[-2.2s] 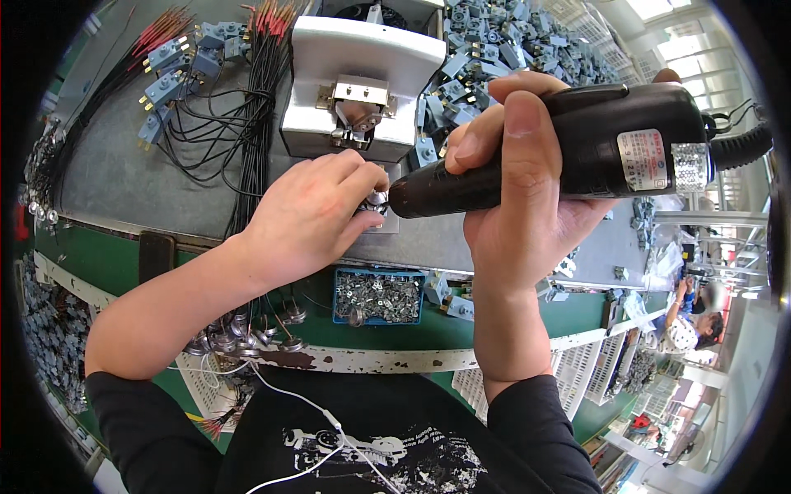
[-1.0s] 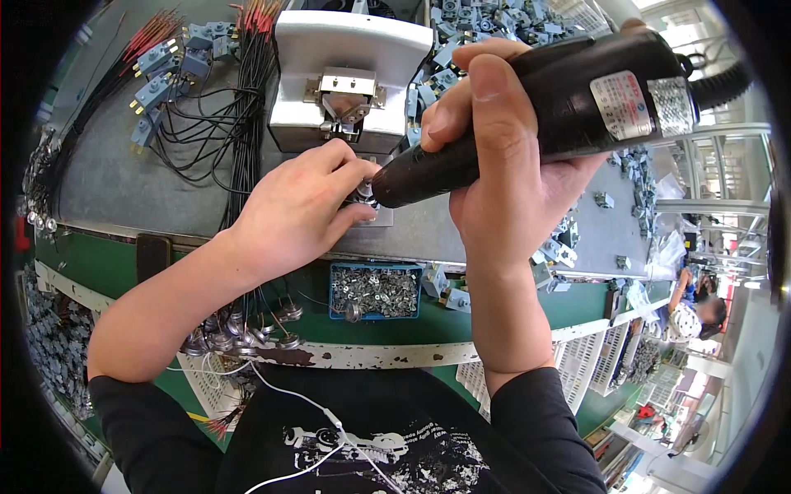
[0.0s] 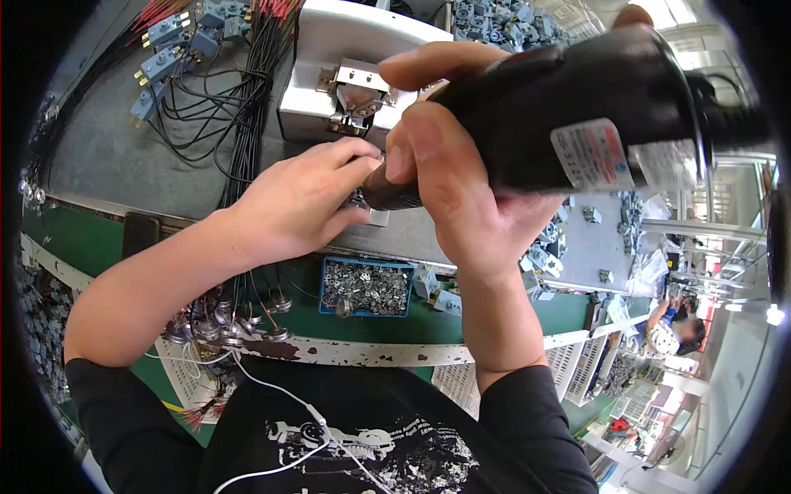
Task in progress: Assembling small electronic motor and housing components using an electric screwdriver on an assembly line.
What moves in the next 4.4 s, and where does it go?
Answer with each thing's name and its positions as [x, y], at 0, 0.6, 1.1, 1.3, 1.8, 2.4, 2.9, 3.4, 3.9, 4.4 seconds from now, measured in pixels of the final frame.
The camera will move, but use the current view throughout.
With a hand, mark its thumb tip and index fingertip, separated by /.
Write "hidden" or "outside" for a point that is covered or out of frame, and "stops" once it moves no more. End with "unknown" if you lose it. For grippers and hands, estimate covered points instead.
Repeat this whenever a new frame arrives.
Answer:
black electric screwdriver: [538, 126] [594, 81] stops
blue-grey switch housing: [357, 200] outside hidden hidden hidden hidden hidden hidden hidden hidden
blue-grey switch housing: hidden hidden [485, 164] [489, 177] [478, 193] [454, 216] [383, 188] [370, 181] stops
round metal capsule with black lead: hidden hidden hidden hidden hidden [226, 355] [294, 347] [347, 322] [392, 266] [387, 244]
round metal capsule with black lead: [344, 308] [344, 308] [344, 308] [361, 319] [398, 270] [389, 267] stops
left hand: [362, 210]/[372, 171] [225, 82]/[239, 37] [253, 249]/[250, 238] [242, 222]/[246, 218] [231, 266]/[235, 256] [236, 263]/[242, 244] [268, 258]/[286, 255] [300, 259]/[314, 245] [324, 236]/[351, 228] [317, 229]/[332, 220]
right hand: [416, 110]/[419, 63] [542, 142]/[586, 140] [490, 175]/[486, 155] [492, 185]/[487, 165] [490, 201]/[500, 184] [452, 243]/[451, 173] [379, 216]/[383, 154] [351, 309]/[350, 230] [392, 267]/[388, 242] [382, 239]/[362, 230]

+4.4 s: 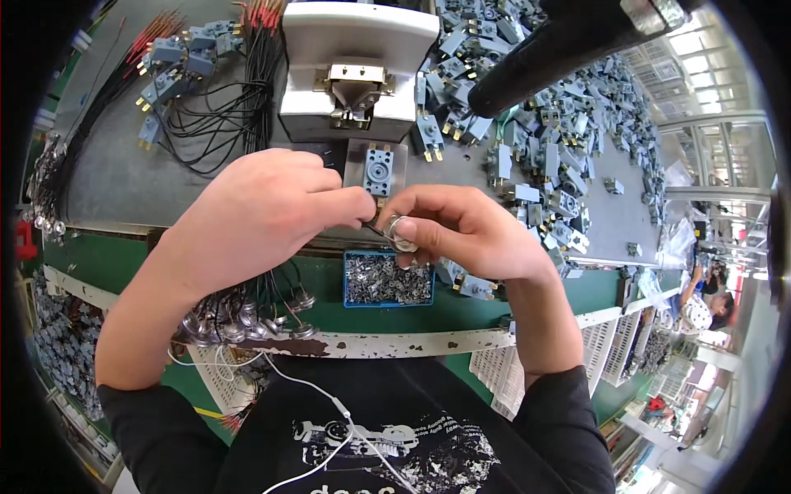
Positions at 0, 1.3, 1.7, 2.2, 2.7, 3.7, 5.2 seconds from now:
black electric screwdriver: [569, 43] [569, 43] [582, 71] outside [541, 49] [512, 53] outside
round metal capsule with black lead: [403, 233] [377, 179] stops
left hand: [331, 225]/[346, 215] [363, 195]/[366, 178] [363, 194]/[362, 178] [378, 202]/[369, 184] [365, 199]/[366, 178] [370, 198]/[366, 179] [378, 301]/[380, 297]
right hand: [397, 229]/[377, 222] [693, 116]/[713, 71] [644, 19]/[668, 9] outside outside outside unknown

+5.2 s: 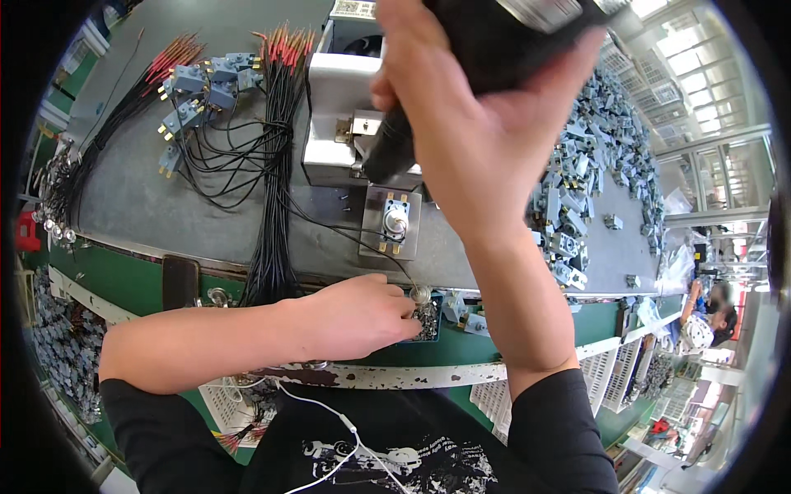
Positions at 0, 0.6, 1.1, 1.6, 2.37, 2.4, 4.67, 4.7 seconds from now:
black electric screwdriver: [476, 56] [591, 214] [576, 197] [553, 185] [581, 160] [576, 153] [566, 109] [566, 109]
round metal capsule with black lead: [395, 221] [395, 221] [395, 221] [395, 221] [393, 246] [392, 246] hidden hidden
round metal capsule with black lead: [421, 295] [421, 295] [421, 295] [421, 295] [421, 295] [421, 295] [461, 250] [465, 253]
left hand: [390, 335]/[392, 332] [388, 240]/[385, 234] [389, 241]/[393, 219] [392, 240]/[398, 205] [377, 265]/[401, 237] [378, 260]/[403, 231] [345, 247]/[376, 235] [355, 250]/[381, 238]
right hand: outside [648, 178]/[591, 118] [556, 149]/[542, 123] [458, 181]/[475, 133] [565, 111]/[630, 72] [572, 124]/[648, 91] [439, 261]/[450, 213] [444, 257]/[458, 212]

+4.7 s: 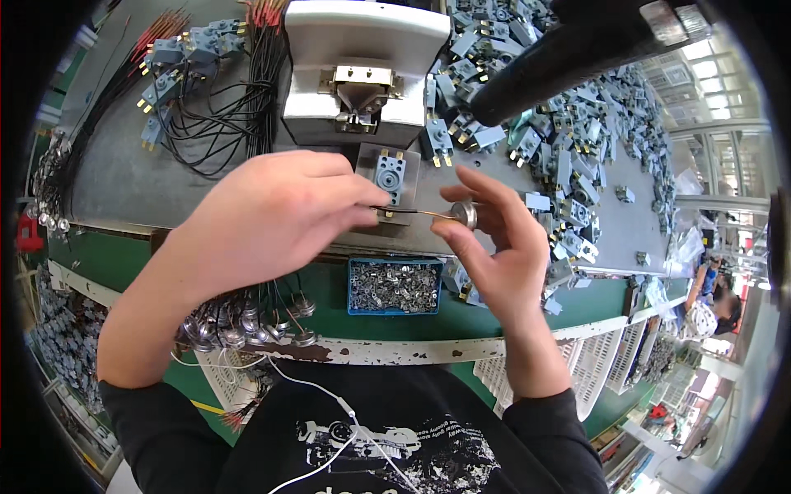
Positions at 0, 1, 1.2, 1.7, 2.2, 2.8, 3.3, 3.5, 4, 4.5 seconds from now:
black electric screwdriver: [581, 52] [581, 52] [581, 52] [581, 52] [558, 56] outside outside [575, 42] [536, 44] [525, 43]
round metal capsule with black lead: [463, 215] [438, 235] [425, 229] [396, 203] [392, 188] [391, 186] stops
left hand: [340, 214]/[368, 199] [352, 222]/[384, 223] [352, 231]/[380, 231] [360, 232]/[365, 213] [368, 199]/[374, 183] stops
right hand: [440, 220]/[456, 169] [420, 256]/[423, 213] [424, 246]/[412, 207] [450, 210]/[453, 182] outside unknown

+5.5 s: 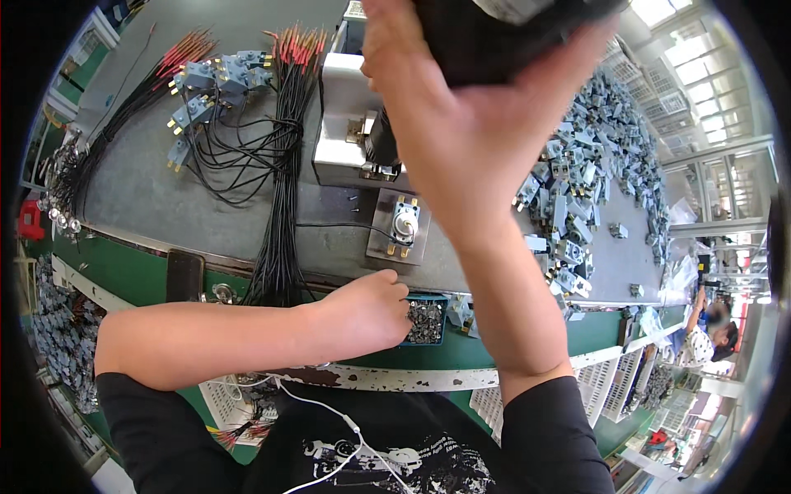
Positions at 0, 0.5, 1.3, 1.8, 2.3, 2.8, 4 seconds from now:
black electric screwdriver: [470, 56] [577, 136] [576, 203] [579, 215] [566, 206] [562, 213] [560, 170]
left hand: [380, 327]/[379, 325] [397, 318]/[405, 314] [396, 247]/[403, 218] [396, 249]/[405, 214] stops
right hand: outside [510, 106]/[599, 57] [538, 161]/[573, 122] [567, 165]/[608, 110] [584, 168]/[632, 114] [608, 173]/[602, 102] [486, 175]/[562, 128]

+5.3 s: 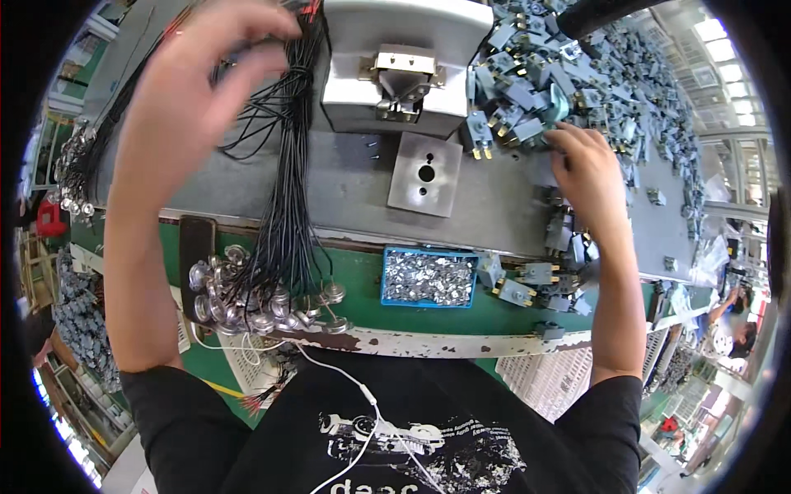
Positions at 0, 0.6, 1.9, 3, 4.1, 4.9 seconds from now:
black electric screwdriver: [606, 10] [606, 10] [606, 10] [606, 10] [564, 31] [586, 30]
blue-grey switch housing: hidden [417, 191] [429, 167] stops
round metal capsule with black lead: hidden [413, 279] [500, 188] [421, 239] [430, 177] [434, 177]
left hand: [264, 65]/[266, 40] [342, 229]/[345, 215] [423, 229]/[428, 211] [379, 258]/[398, 256] [408, 188]/[414, 175] [412, 195]/[418, 181]
right hand: [564, 156]/[550, 132] [420, 188]/[416, 156] [499, 202]/[505, 170] [425, 254]/[416, 224] outside outside

